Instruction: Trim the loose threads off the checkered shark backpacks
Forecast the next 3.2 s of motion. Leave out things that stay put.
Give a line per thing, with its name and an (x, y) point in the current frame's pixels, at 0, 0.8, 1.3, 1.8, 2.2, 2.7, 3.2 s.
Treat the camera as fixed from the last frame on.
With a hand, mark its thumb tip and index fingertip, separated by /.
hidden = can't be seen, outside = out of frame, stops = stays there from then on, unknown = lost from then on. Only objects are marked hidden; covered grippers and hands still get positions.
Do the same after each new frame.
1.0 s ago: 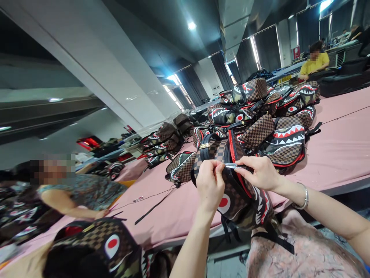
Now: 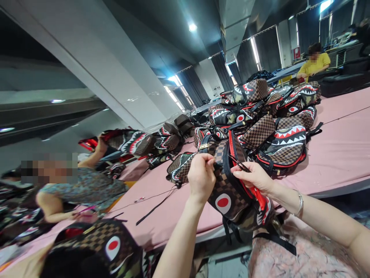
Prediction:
checkered shark backpack: (236, 187) (238, 184) (238, 187) (234, 186) (231, 189) (253, 174) (250, 178)
red-handled thread scissors: (243, 168) (241, 159) (241, 168) (253, 167) (245, 181) (295, 148) (291, 156)
left hand: (212, 160)/(215, 163) (215, 162)/(218, 166) (225, 171)/(226, 169) (212, 182)/(214, 187) (202, 193)/(204, 181) (223, 190)/(216, 179) (216, 155)/(215, 148)
right hand: (234, 173)/(232, 173) (236, 159)/(239, 161) (230, 172)/(231, 170) (242, 168)/(242, 165) (235, 181)/(238, 182) (285, 133)/(286, 138) (283, 131)/(283, 127)

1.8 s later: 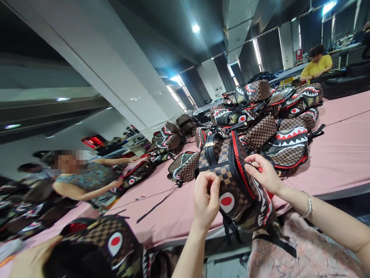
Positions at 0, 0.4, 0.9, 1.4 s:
checkered shark backpack: (237, 185) (233, 189) (255, 175) (252, 179)
red-handled thread scissors: (256, 168) (248, 181) (297, 149) (294, 157)
left hand: (215, 181)/(217, 186) (205, 192)/(207, 180) (225, 189)/(219, 179) (219, 154)/(218, 147)
right hand: (244, 168)/(245, 165) (238, 181)/(241, 182) (287, 134)/(288, 139) (285, 132)/(286, 128)

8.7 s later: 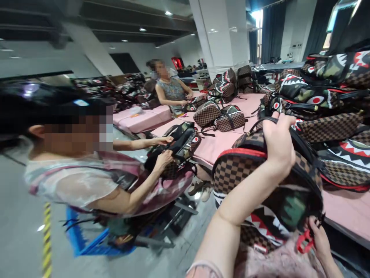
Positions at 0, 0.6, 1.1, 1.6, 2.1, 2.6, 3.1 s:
checkered shark backpack: (271, 197) (252, 181) (260, 192) (274, 184) stops
red-handled thread scissors: (306, 237) (294, 217) (306, 213) (326, 225) (329, 242) (340, 247) (337, 244)
right hand: (309, 220)/(305, 214) (297, 201)/(293, 197) (301, 205)/(299, 203) (328, 212)/(325, 213) (327, 244)/(327, 241) (343, 225)/(334, 227) (328, 234)/(328, 240)

